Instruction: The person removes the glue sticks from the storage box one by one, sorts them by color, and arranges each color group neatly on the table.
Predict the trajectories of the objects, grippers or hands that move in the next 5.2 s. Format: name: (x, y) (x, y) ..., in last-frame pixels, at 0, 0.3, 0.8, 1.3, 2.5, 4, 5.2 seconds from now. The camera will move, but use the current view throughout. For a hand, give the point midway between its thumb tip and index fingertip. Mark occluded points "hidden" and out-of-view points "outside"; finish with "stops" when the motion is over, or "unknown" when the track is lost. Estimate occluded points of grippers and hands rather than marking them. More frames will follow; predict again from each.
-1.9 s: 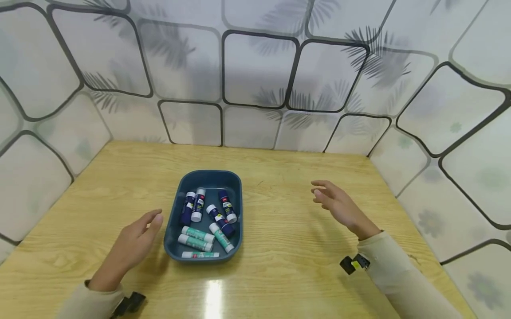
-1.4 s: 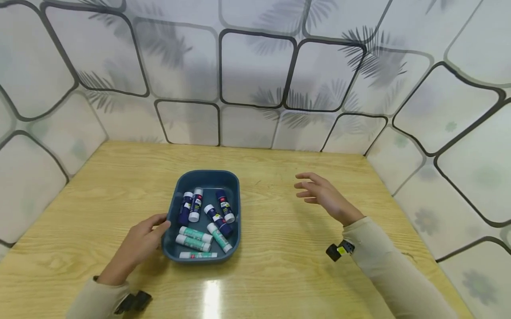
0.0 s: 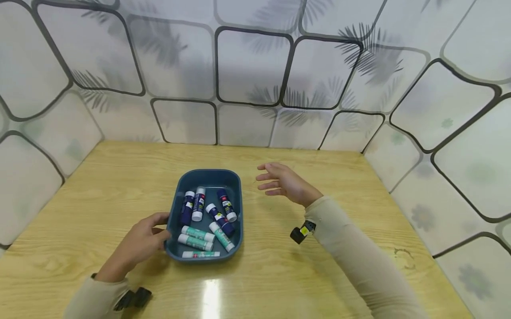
right hand: (262, 167) (253, 165) (241, 167) (228, 168) (207, 170) (199, 193) (199, 197)

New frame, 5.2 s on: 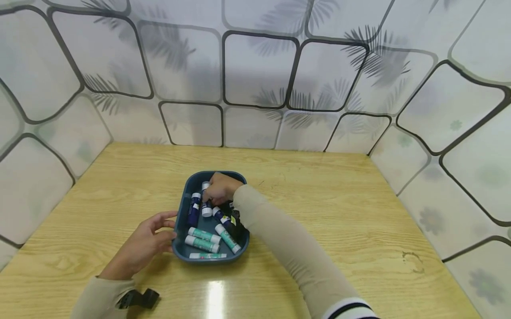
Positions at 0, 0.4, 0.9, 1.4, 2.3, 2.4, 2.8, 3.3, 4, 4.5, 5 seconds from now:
navy glue stick with white cap and white base: (206, 200) (208, 194) (217, 188) (229, 183) (249, 176) (252, 177) (261, 178) (271, 182) (277, 186) (260, 196) (260, 196)
right hand: (205, 198) (208, 193) (214, 184) (226, 176) (247, 171) (250, 171) (261, 172) (269, 175) (277, 179) (282, 182) (272, 185)

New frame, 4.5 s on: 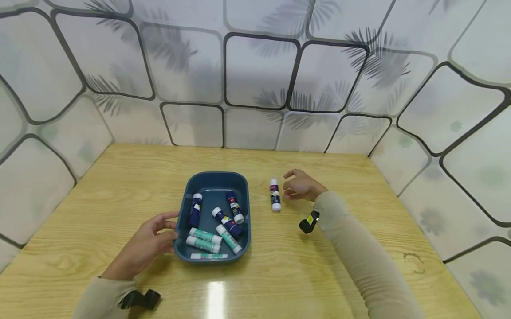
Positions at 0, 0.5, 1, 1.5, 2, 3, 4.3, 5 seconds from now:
navy glue stick with white cap and white base: (275, 195) (275, 195) (275, 195) (260, 194) (273, 191) (278, 193) stops
right hand: (282, 182) (273, 186) (259, 189) (263, 188) (273, 186) (277, 190) (279, 188) (281, 175)

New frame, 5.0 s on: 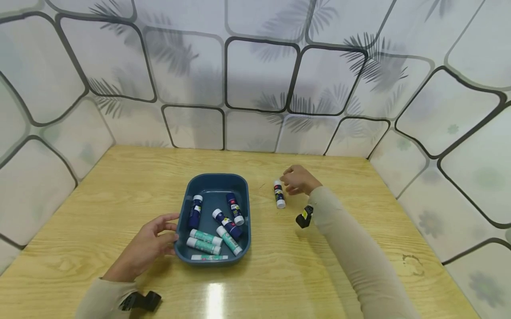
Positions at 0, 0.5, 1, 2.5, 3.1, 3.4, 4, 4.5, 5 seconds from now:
right hand: (281, 177) (273, 168) (259, 165) (206, 186) (199, 195) (198, 195) (194, 203) (192, 208) (202, 198)

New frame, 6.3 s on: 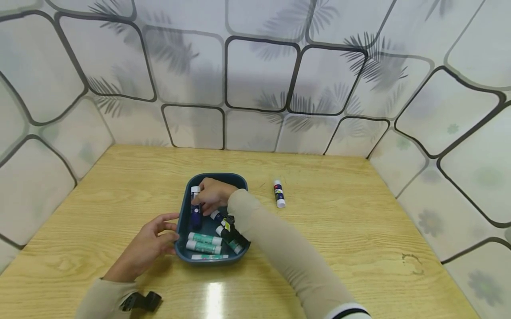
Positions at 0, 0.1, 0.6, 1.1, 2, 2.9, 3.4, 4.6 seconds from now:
navy glue stick with navy cap and white base: (196, 207) (196, 205) (205, 197) (220, 191) (262, 185) (290, 191) (294, 189) (288, 191)
right hand: (194, 202) (195, 198) (204, 186) (220, 181) (264, 175) (291, 183) (294, 182) (287, 185)

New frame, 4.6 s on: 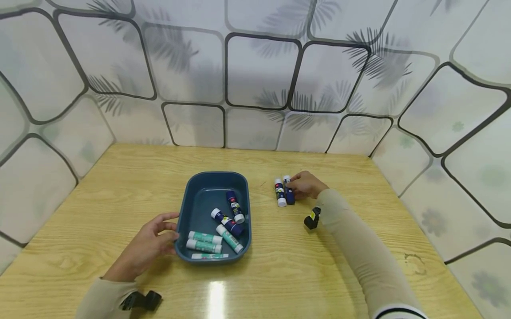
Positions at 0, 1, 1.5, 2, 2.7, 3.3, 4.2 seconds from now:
right hand: (288, 184) (287, 186) (287, 184) (291, 174) (282, 165) (295, 182) (287, 185)

